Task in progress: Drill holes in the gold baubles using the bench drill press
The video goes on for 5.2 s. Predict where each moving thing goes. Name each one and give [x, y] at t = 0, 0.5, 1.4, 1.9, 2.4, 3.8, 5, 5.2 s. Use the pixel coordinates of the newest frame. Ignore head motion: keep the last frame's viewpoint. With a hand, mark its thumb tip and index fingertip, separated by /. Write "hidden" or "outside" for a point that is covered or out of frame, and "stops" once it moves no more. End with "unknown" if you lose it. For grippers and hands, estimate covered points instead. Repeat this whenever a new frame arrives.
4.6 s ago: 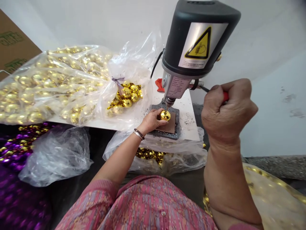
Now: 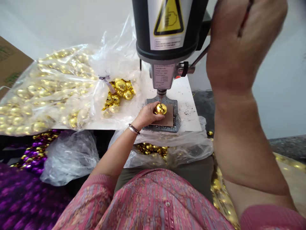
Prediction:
drill press lever with red knob: [203, 54] [199, 83] [202, 78] [208, 60] [205, 64] [203, 66] [198, 51] [201, 51]
gold bauble: [161, 110] [162, 110] [162, 109] [159, 161] hidden hidden hidden hidden
gold bauble: hidden hidden hidden hidden hidden [133, 111] [160, 108] [160, 109]
left hand: [162, 117]/[162, 105] [163, 117]/[163, 108] [164, 116]/[163, 108] [156, 169]/[162, 156] unknown
right hand: [230, 3]/[223, 25] [199, 86]/[197, 88] [209, 73]/[205, 79] [228, 26]/[228, 45] [223, 31]/[222, 54] [224, 38]/[212, 54] outside outside

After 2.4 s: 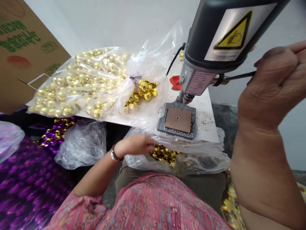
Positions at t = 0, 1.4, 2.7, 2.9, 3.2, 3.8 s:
drill press lever with red knob: [243, 76] [242, 77] [234, 63] [239, 63] [246, 81] [238, 90]
gold bauble: hidden [153, 111] [177, 112] [178, 113] stops
right hand: [270, 48]/[264, 69] [273, 54]/[253, 67] outside/[275, 17] [284, 0]/[286, 17] [259, 70]/[262, 82] [237, 88]/[234, 92]

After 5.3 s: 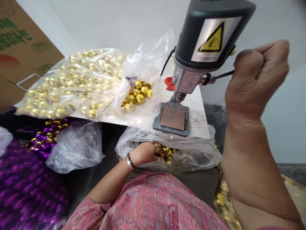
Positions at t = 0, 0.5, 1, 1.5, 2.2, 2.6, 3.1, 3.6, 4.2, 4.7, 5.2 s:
drill press lever with red knob: [226, 75] [226, 76] [227, 70] [222, 65] [223, 64] [228, 74] [219, 90] [213, 97] [227, 71] [226, 73] [225, 75]
gold bauble: hidden hidden [151, 108] [167, 111] [171, 113] [173, 113] [174, 113] [174, 113] [167, 156] hidden hidden
right hand: [248, 51]/[244, 61] [243, 55]/[234, 69] [245, 40]/[252, 54] [257, 10]/[243, 31] [257, 8]/[251, 26] [244, 53]/[253, 65] [223, 93]/[217, 96] [213, 103]/[209, 104] [262, 30]/[247, 53] unknown

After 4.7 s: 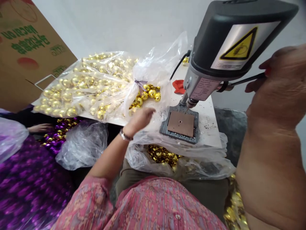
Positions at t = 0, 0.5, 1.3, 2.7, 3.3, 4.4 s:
drill press lever with red knob: [246, 80] [245, 82] [247, 81] [240, 99] [236, 101] [245, 86]
gold bauble: hidden hidden [174, 116] [181, 117] [182, 117] hidden
left hand: [149, 116]/[154, 114] [139, 104]/[137, 97] [178, 120]/[175, 114] [183, 125]/[184, 113] [184, 125]/[184, 115] [146, 147]/[151, 146]

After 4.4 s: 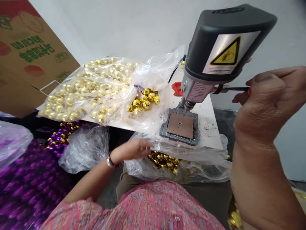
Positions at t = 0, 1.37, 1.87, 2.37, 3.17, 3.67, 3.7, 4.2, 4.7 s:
drill press lever with red knob: [239, 89] hidden [234, 72] [233, 81] [233, 99] [229, 101] [228, 102] [240, 85] [238, 88]
gold bauble: hidden [173, 117] [177, 118] [180, 119] [182, 119] [182, 119] [182, 119] [178, 123] hidden
left hand: [147, 150]/[151, 149] [177, 121]/[174, 114] [179, 124]/[178, 114] [183, 127]/[182, 115] [184, 127]/[183, 118] [185, 127]/[184, 120] [185, 127]/[184, 120] [180, 132]/[180, 122] [154, 124]/[157, 120]

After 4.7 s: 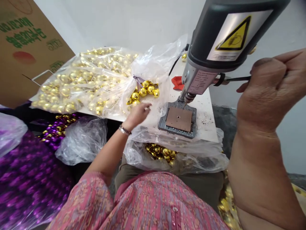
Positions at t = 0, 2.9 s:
drill press lever with red knob: [240, 79] [241, 87]
gold bauble: [136, 103] [182, 113]
left hand: [153, 117]/[157, 113] [183, 119]/[182, 111]
right hand: [264, 57]/[252, 73] [248, 83]/[245, 91]

